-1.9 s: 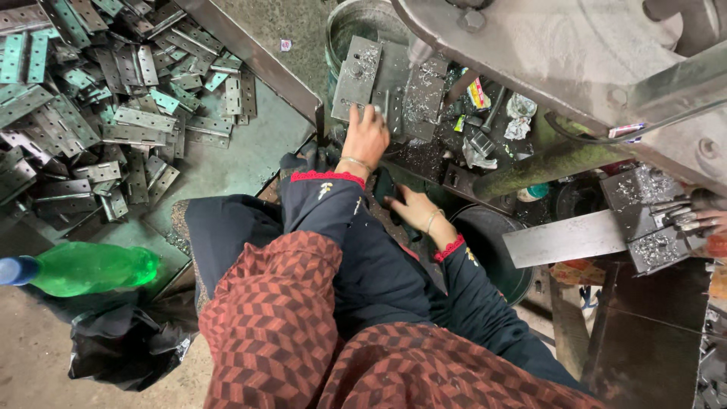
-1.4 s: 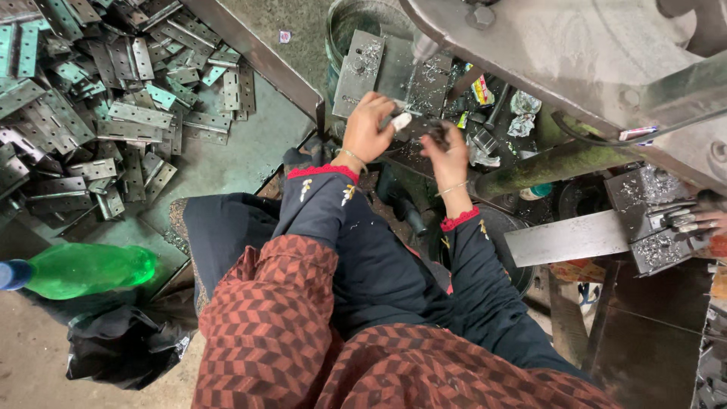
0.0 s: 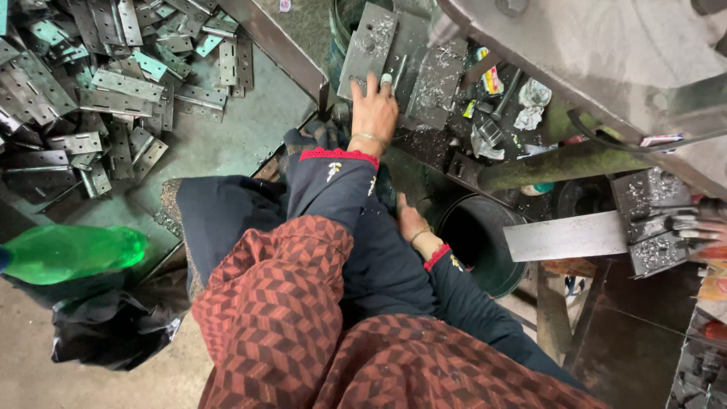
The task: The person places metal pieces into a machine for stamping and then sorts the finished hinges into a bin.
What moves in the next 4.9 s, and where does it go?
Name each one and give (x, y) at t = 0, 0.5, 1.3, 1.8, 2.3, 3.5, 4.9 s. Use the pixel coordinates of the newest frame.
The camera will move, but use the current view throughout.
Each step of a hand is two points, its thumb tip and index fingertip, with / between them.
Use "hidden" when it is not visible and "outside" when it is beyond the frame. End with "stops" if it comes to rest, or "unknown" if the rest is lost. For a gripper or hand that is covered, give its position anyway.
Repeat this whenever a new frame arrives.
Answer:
steel hinge: (399, 75) (401, 61) (405, 54) (396, 53) (399, 43) (398, 53) (398, 53)
steel hinge: (231, 64) (231, 64) (231, 64) (231, 64) (231, 64) (215, 79) (392, 101)
black machine lever handle: (387, 193) (387, 196) (385, 197) (387, 196) (382, 193) (371, 183) (387, 192)
left hand: (390, 106)/(386, 100) (391, 92)/(387, 88) (390, 84)/(388, 79) (391, 93)/(385, 81) (389, 93)/(382, 78) (236, 100)/(213, 90) (387, 136)/(397, 122)
right hand: (392, 219)/(403, 194) (389, 213)/(397, 193) (392, 213)/(389, 189) (389, 215)/(397, 196) (382, 215)/(393, 186) (385, 213)/(384, 189) (385, 216)/(389, 191)

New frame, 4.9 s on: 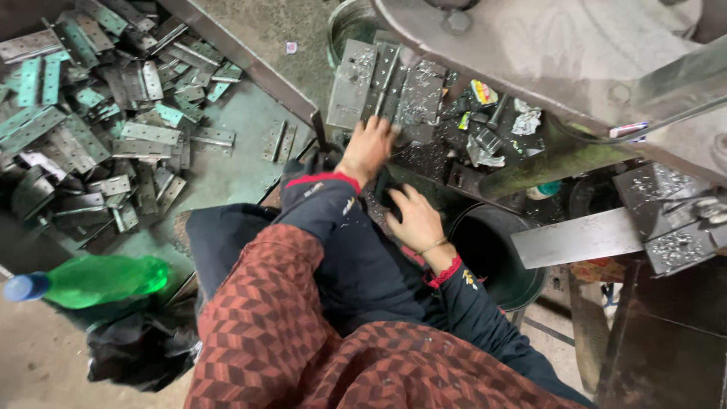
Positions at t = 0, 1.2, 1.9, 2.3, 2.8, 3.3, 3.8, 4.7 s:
steel hinge: (379, 105) (379, 89) (380, 72) (378, 75) (377, 68) stops
left hand: (387, 140)/(395, 126) (386, 116)/(381, 111) (384, 107)/(381, 103) (382, 102)/(379, 95) (382, 95)/(381, 86) (382, 107)/(379, 96) (385, 107)/(380, 101) (383, 103)/(381, 93)
right hand: (389, 214)/(392, 191) (388, 221)/(399, 197) (399, 213)/(405, 200) (390, 218)/(404, 194) (390, 225)/(390, 203) (398, 211)/(399, 199) (397, 211)/(397, 200) (402, 209)/(397, 205)

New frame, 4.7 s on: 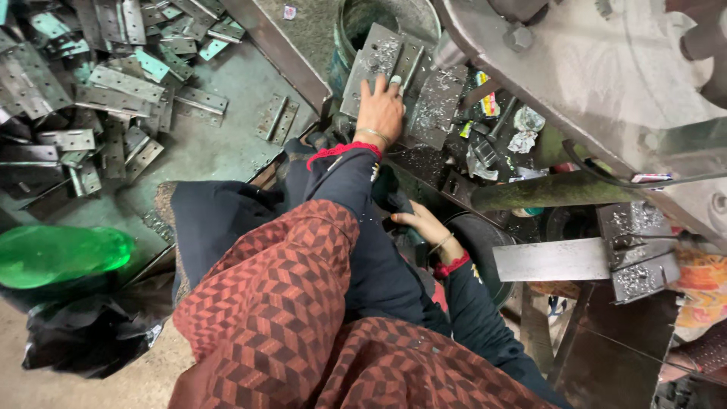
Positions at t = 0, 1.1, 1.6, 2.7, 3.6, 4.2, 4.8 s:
steel hinge: (410, 72) (412, 102) (404, 119) (415, 121) (406, 104) (412, 89) (416, 78)
black machine lever handle: (392, 198) (397, 200) (393, 206) (405, 209) (388, 213) stops
left hand: (396, 108)/(395, 98) (397, 142)/(391, 136) (390, 143)/(388, 133) (395, 132)/(392, 113) (394, 132)/(391, 125) (399, 117)/(395, 113) (400, 110)/(398, 104)
right hand: (398, 218)/(392, 213) (398, 215)/(392, 222) (400, 211)/(389, 223) (411, 153)/(414, 140) (392, 237)/(403, 208) (395, 233)/(397, 205) (396, 226)/(393, 203)

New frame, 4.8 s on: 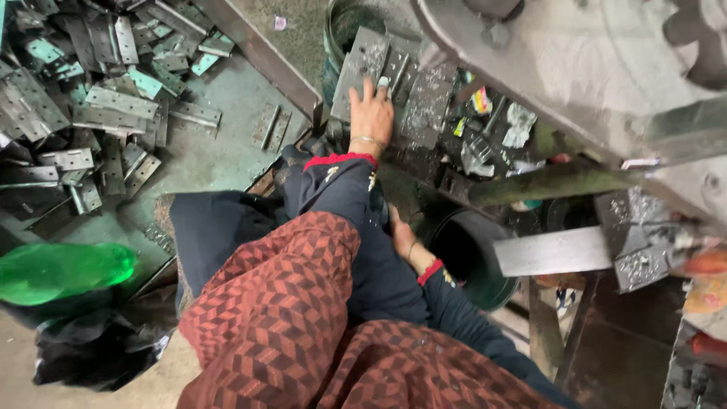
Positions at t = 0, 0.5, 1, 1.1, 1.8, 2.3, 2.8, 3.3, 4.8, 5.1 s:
steel hinge: (270, 127) (270, 127) (270, 127) (270, 127) (270, 127) (270, 127) (268, 136) (272, 139) (267, 133) (230, 101)
left hand: (385, 107)/(383, 102) (386, 109)/(383, 102) (392, 103)/(388, 91) (392, 106)/(387, 93) (393, 106)/(385, 102) (388, 105)/(381, 88) (269, 148)/(250, 134) (271, 152)/(241, 128) (270, 143)/(248, 122) (242, 114)/(210, 96)
right hand: (389, 222)/(385, 200) (387, 225)/(397, 197) (380, 226)/(392, 194) (383, 227)/(394, 196) (382, 227)/(387, 201) (381, 229)/(393, 200) (386, 234)/(391, 206) (388, 231)/(391, 203) (384, 237)/(387, 205) (384, 238)/(386, 205)

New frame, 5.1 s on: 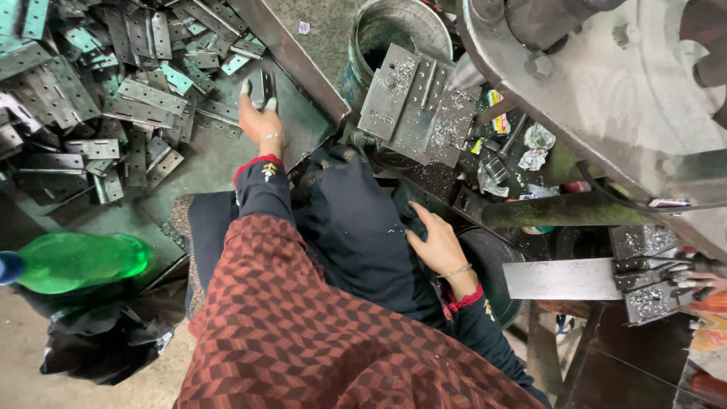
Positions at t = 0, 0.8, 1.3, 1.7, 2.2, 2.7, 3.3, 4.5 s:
steel hinge: (264, 89) (415, 116) (414, 115) (421, 106) (429, 95) (429, 88) (426, 79) (419, 114)
left hand: (273, 103)/(244, 82) (405, 128)/(414, 110) (404, 141)/(398, 137) (413, 132)/(405, 125) (418, 120)/(414, 117) (417, 112)/(413, 110) (413, 110)/(408, 95) (404, 154)/(399, 148)
right hand: (407, 233)/(411, 201) (409, 225)/(417, 194) (405, 230)/(420, 187) (394, 242)/(410, 213) (404, 236)/(415, 209) (406, 226)/(416, 201) (393, 227)/(407, 200) (406, 228)/(415, 204)

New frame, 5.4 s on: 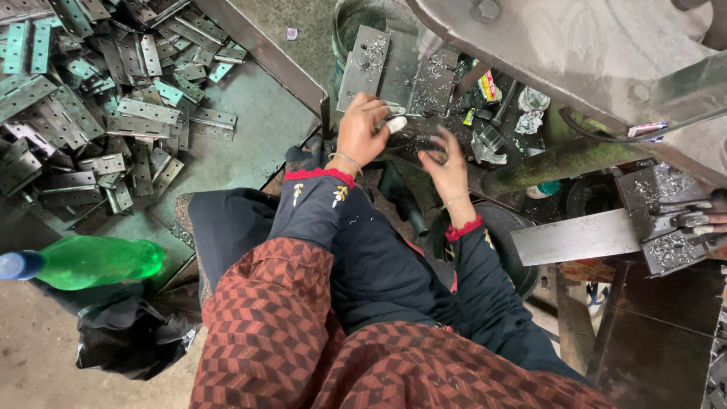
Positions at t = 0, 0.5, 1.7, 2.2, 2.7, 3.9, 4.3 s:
steel hinge: (413, 130) (393, 104) (393, 81) (393, 82) (395, 77) (397, 62) (395, 60)
left hand: (386, 126)/(386, 116) (376, 104)/(376, 82) (397, 106)/(388, 104) (390, 113)/(385, 107) (391, 112)/(388, 104) (394, 103)/(386, 97) (393, 99)/(383, 87)
right hand: (421, 155)/(438, 128) (413, 120)/(411, 108) (395, 218)/(410, 199) (398, 205)/(411, 189) (396, 217)/(403, 196) (394, 209)/(401, 194) (391, 209)/(397, 191)

